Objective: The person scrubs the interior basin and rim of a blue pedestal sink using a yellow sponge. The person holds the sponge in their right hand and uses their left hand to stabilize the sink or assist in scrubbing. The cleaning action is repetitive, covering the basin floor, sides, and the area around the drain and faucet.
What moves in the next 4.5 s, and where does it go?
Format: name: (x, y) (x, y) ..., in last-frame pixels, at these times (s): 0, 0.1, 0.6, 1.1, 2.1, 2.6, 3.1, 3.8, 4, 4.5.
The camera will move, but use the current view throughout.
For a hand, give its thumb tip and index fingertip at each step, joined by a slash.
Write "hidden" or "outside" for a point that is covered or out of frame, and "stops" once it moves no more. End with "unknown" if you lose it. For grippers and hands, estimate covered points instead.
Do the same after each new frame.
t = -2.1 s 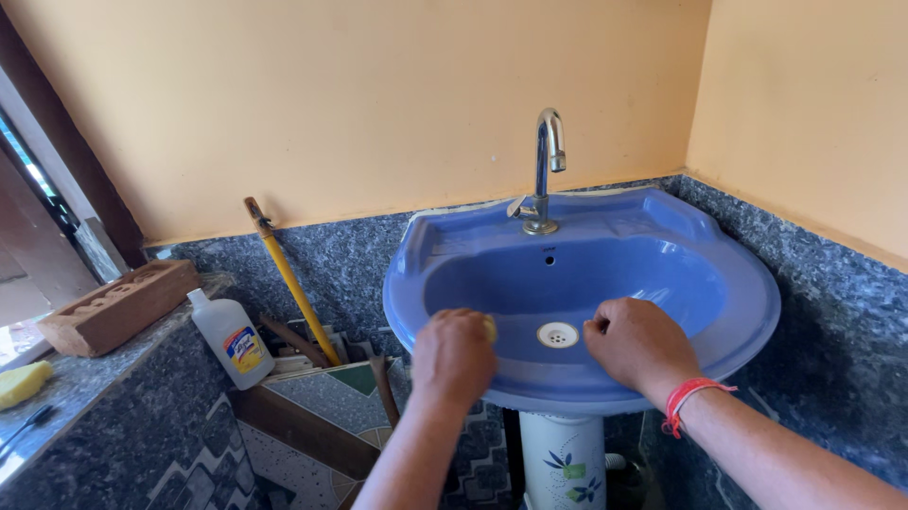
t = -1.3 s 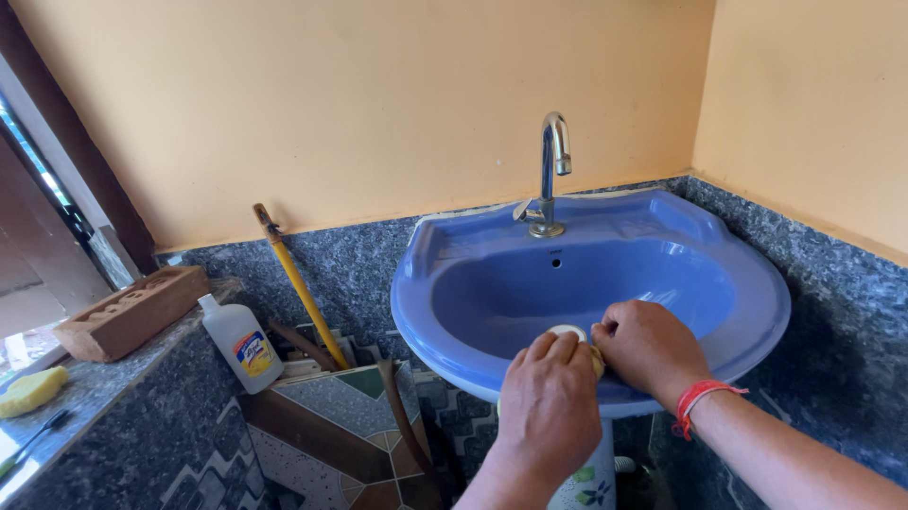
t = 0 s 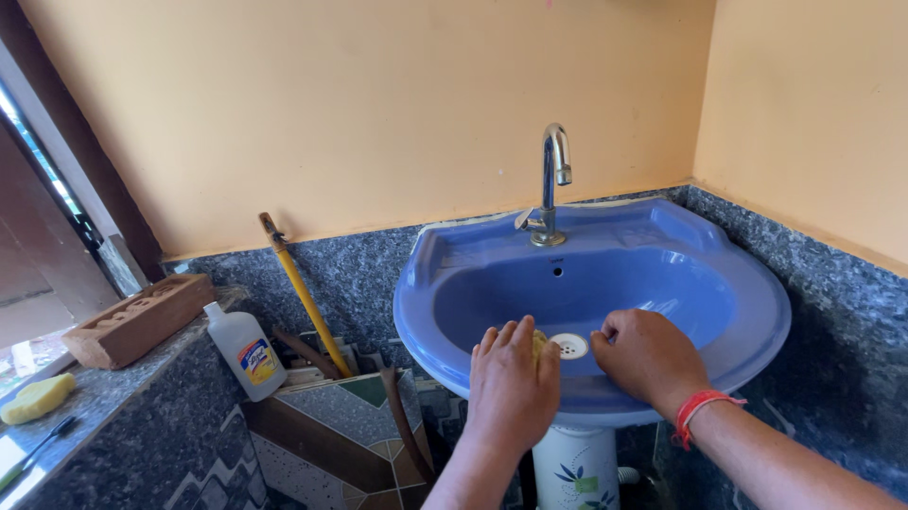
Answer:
yellow sponge: (528, 368) (525, 383) (515, 384) (497, 385) (630, 363) (663, 377) (691, 371) (583, 384) (633, 375) (636, 371)
left hand: (546, 346)/(523, 319) (516, 335)/(505, 305) (456, 308)/(464, 308) (456, 314)/(459, 306) (459, 350)/(398, 342) (454, 351)/(396, 342) stops
right hand: (595, 335)/(610, 347) (594, 336)/(608, 348) (584, 328)/(603, 331) (472, 381)/(488, 333) (611, 369)/(606, 331) (629, 356)/(627, 356) (654, 352)/(655, 349) (566, 379)/(581, 384) (619, 359)/(634, 371) (629, 369)/(620, 343)

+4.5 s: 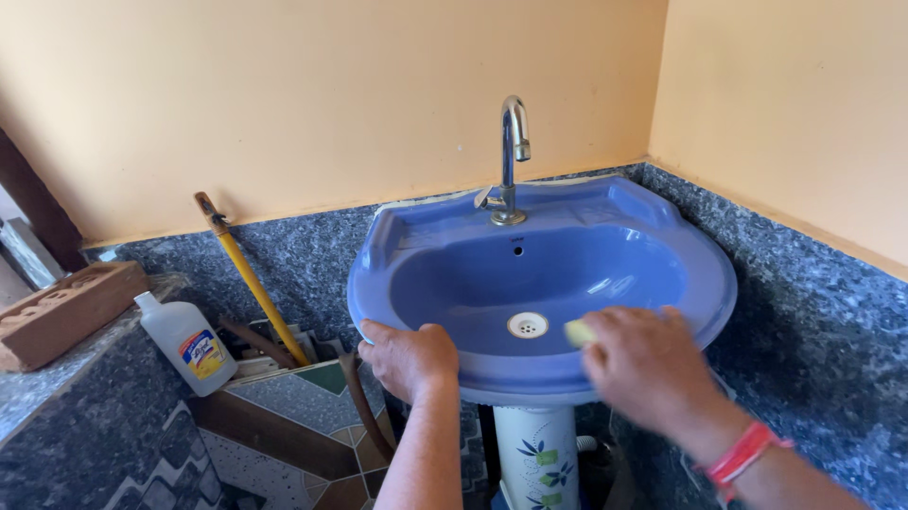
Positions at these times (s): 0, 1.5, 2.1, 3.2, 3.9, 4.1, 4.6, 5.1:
yellow sponge: (599, 347) (615, 338) (665, 323) (646, 341) (720, 290) (645, 350) (679, 312) (671, 314)
left hand: (416, 333)/(357, 325) (415, 334)/(359, 328) (415, 336)/(357, 330) (603, 328)/(583, 339) (599, 349)/(586, 354) (604, 350)/(593, 352) (606, 351)/(594, 355) (598, 353)/(590, 355)
right hand: (593, 345)/(583, 320) (602, 358)/(610, 309) (633, 347)/(649, 309) (672, 384)/(651, 334) (731, 307)/(726, 276) (666, 393)/(653, 349) (709, 341)/(694, 305) (700, 347)/(686, 305)

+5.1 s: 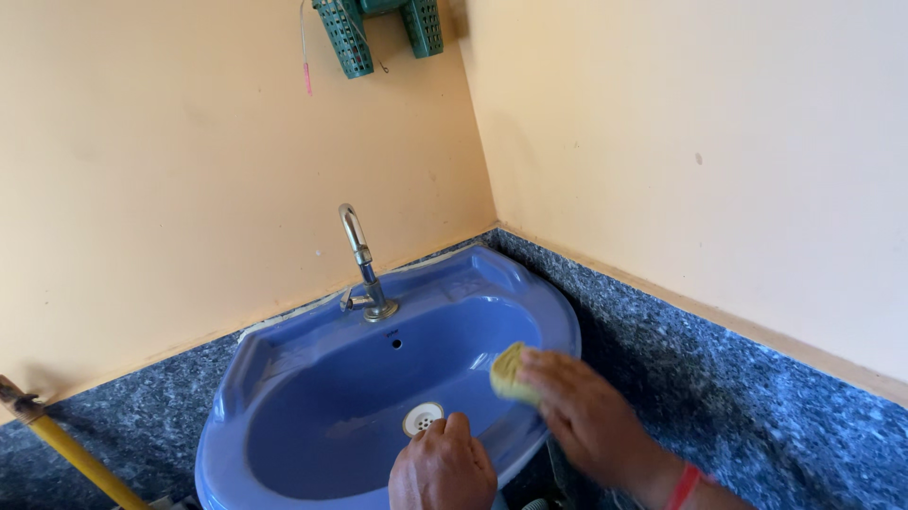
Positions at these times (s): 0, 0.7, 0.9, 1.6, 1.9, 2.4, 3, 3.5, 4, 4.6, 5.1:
yellow sponge: (522, 377) (557, 335) (517, 395) (552, 329) (517, 370) (540, 348) (549, 335) (545, 356) (540, 361) (501, 405) (527, 369)
right hand: (546, 406)/(526, 370) (560, 357)/(550, 323) (536, 422)/(519, 382) (555, 352)/(544, 320) (541, 389)/(518, 355) (553, 365)/(538, 330) (553, 360)/(541, 325) (555, 384)/(543, 345) (550, 391)/(538, 349) (525, 437)/(506, 394) (543, 388)/(530, 348)

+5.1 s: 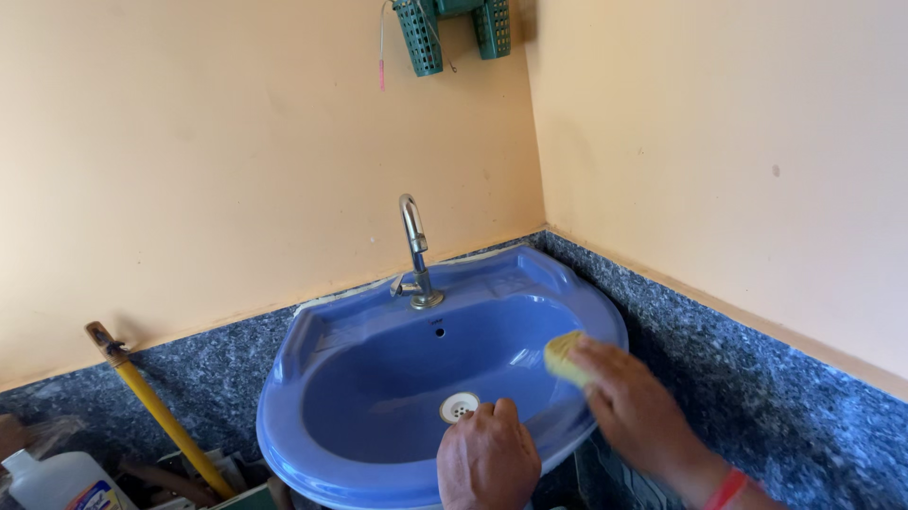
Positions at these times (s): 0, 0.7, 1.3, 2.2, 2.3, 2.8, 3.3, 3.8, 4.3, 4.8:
yellow sponge: (576, 363) (568, 374) (549, 391) (549, 389) (587, 346) (598, 342) (597, 351) (582, 357) (568, 372) (563, 379)
right hand: (591, 382)/(580, 343) (578, 417)/(565, 373) (572, 424)/(557, 380) (573, 423)/(558, 378) (594, 370)/(586, 333) (598, 371)/(592, 331) (599, 378)/(592, 338) (589, 386)/(581, 344) (576, 412)/(561, 369) (572, 425)/(557, 380)

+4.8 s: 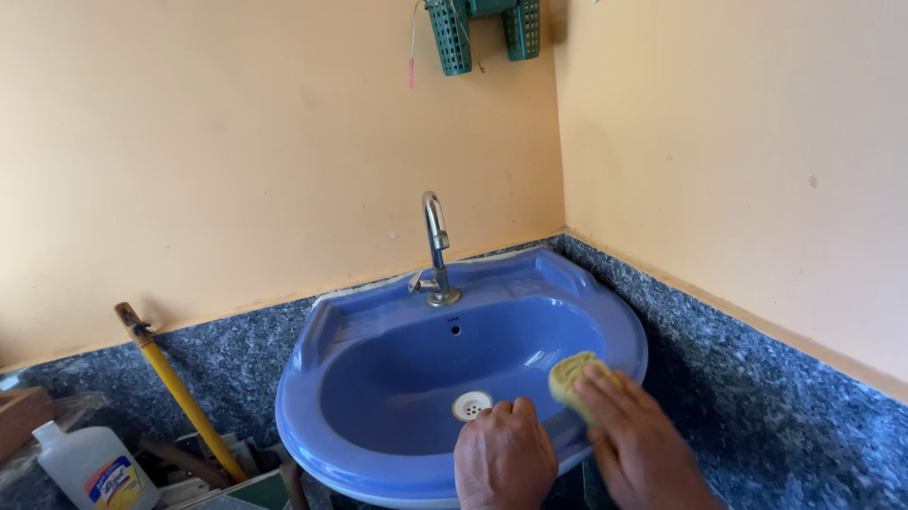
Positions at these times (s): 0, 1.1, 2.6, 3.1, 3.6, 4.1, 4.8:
yellow sponge: (583, 387) (578, 382) (617, 349) (614, 355) (602, 375) (572, 403) (597, 374)
right hand: (590, 433)/(577, 388) (597, 412)/(587, 368) (614, 374)/(607, 337) (615, 380)/(606, 343) (607, 413)/(600, 368) (589, 448)/(576, 395) (596, 405)/(586, 363)

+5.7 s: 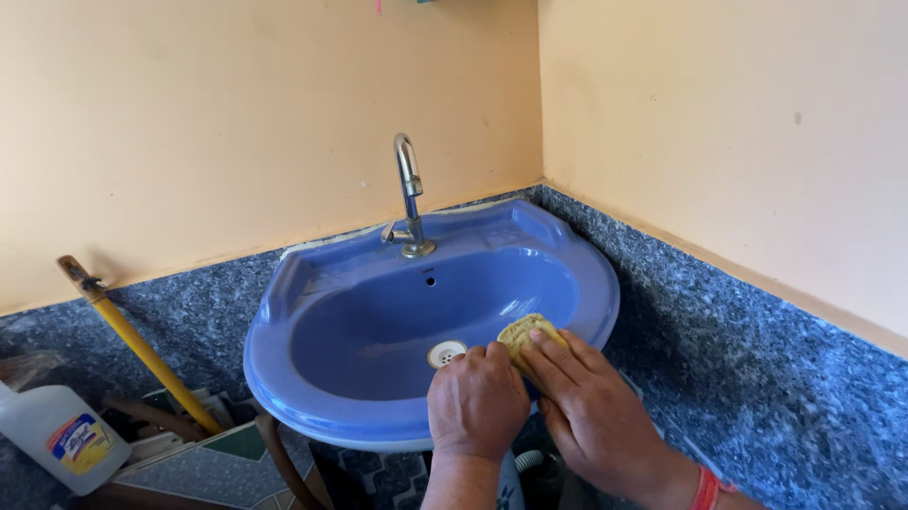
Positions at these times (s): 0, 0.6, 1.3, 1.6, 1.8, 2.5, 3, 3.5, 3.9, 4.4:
yellow sponge: (536, 354) (580, 314) (542, 354) (547, 362) (557, 363) (557, 352) (552, 350) (534, 360) (439, 391) (381, 400)
left hand: (510, 364)/(499, 375) (513, 370)/(500, 380) (541, 367)/(522, 329) (538, 373)/(527, 339) (547, 378)/(527, 340) (574, 386)/(527, 334) (590, 363)/(540, 314) (574, 377)/(536, 335) (470, 402)/(444, 363) (405, 407)/(388, 367)
right hand: (556, 385)/(542, 338) (581, 336)/(575, 297) (556, 370)/(545, 315) (557, 358)/(559, 298) (560, 298)/(559, 283) (551, 299)/(550, 303) (554, 302)/(554, 308) stops

